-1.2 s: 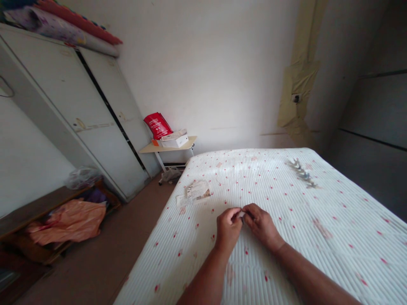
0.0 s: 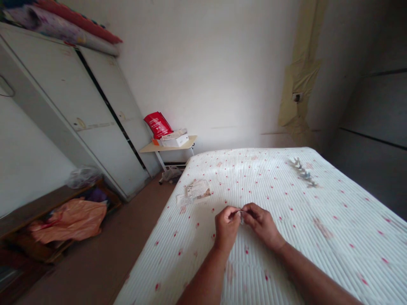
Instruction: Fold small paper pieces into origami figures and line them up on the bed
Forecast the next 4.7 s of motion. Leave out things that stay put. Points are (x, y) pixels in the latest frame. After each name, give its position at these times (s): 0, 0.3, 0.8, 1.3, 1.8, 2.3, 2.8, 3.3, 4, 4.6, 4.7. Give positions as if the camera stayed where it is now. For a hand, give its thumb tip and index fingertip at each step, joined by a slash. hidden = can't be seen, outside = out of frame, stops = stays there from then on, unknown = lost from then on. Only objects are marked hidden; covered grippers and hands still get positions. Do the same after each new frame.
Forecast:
left hand: (238, 213)/(242, 213) (238, 212)/(239, 215) (240, 212)/(241, 217) (241, 211)/(240, 218) (244, 216)/(244, 216) (243, 221)/(245, 219) (243, 219)/(243, 214) (239, 216)/(239, 217) (238, 212)/(240, 215) stops

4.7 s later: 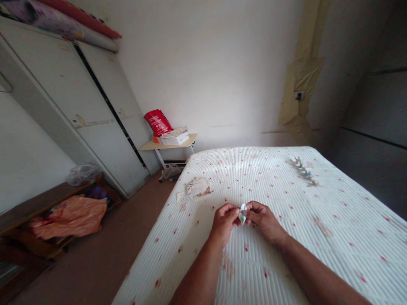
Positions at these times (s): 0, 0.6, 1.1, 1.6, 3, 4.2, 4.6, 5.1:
small folded origami paper: (242, 213) (243, 213) (245, 216) (245, 216) (241, 216) (241, 221) stops
left hand: (239, 209)/(239, 213) (240, 210)/(240, 214) (244, 215)/(242, 214) (245, 217)/(242, 215) (233, 220)/(240, 216) (239, 234)/(245, 230) (239, 234)/(244, 231) (239, 234)/(246, 228)
right hand: (244, 210)/(245, 215) (243, 210)/(244, 215) (244, 208)/(246, 215) (245, 207)/(246, 215) (247, 217)/(245, 219) (246, 217)/(244, 219) (250, 220)/(248, 222) (255, 221)/(247, 222)

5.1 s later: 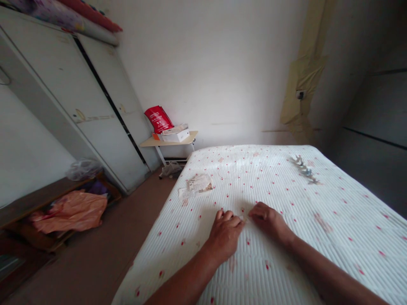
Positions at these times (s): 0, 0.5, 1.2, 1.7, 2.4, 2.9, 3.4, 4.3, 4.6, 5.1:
small folded origami paper: (246, 217) (246, 219) (246, 219) (244, 219) (242, 218) (239, 217) (243, 217) (243, 215) (241, 206) (244, 209)
left hand: (241, 229)/(248, 223) (241, 229)/(248, 224) (241, 230)/(249, 223) (239, 233)/(248, 225) (241, 220)/(236, 217) (230, 217)/(233, 216) (239, 217)/(236, 215) (241, 216)/(241, 216) (241, 209)/(238, 207) (242, 212)/(244, 205)
right hand: (256, 216)/(248, 217) (251, 228)/(256, 232) (253, 223)/(252, 226) (251, 227)/(245, 226) (251, 226)/(243, 224) (251, 226)/(245, 226) (253, 226)/(248, 229) (257, 221)/(249, 212) (249, 205)/(247, 198) (248, 206)/(249, 202)

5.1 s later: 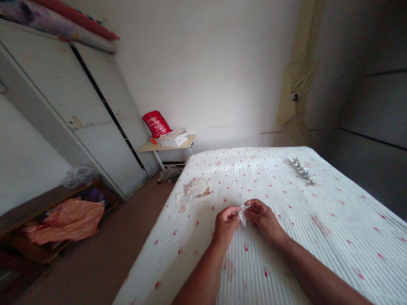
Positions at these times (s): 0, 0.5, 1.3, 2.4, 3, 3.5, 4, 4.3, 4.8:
right hand: (245, 211)/(246, 206) (245, 216)/(240, 214) (247, 219)/(248, 219) stops

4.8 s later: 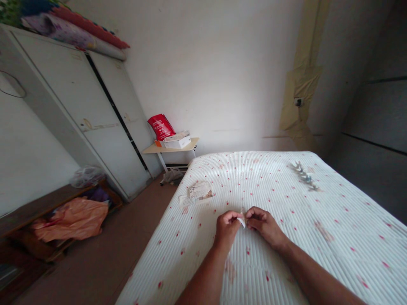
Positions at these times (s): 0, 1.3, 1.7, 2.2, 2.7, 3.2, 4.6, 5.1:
left hand: (240, 221)/(244, 218) (238, 219)/(242, 216) (240, 222)/(244, 217) (240, 220)/(242, 218) (239, 218)/(242, 219) (239, 218)/(242, 221) (238, 222)/(241, 210) (239, 216)/(244, 211)

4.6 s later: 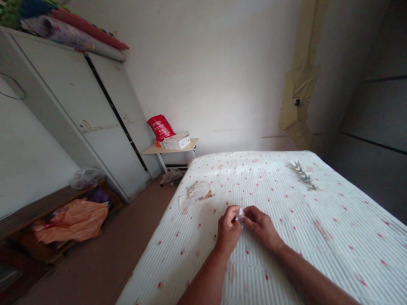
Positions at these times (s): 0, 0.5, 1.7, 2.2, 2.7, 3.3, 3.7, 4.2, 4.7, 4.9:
small folded origami paper: (240, 215) (241, 217) (240, 216) (238, 214) (238, 215) (240, 211) (238, 207) (238, 206) (241, 208) (241, 208)
left hand: (237, 222)/(240, 209) (238, 216)/(243, 210) (239, 216)/(241, 218) (238, 215)/(239, 219) (240, 219)/(239, 222) (243, 218)/(246, 214) (240, 213)/(244, 208) (242, 212)/(245, 207) stops
right hand: (243, 217)/(244, 216) (244, 216)/(245, 219) (244, 212)/(242, 215) (244, 216)/(242, 219) (244, 218)/(244, 220) (243, 211)/(246, 217) (241, 208)/(242, 212) stops

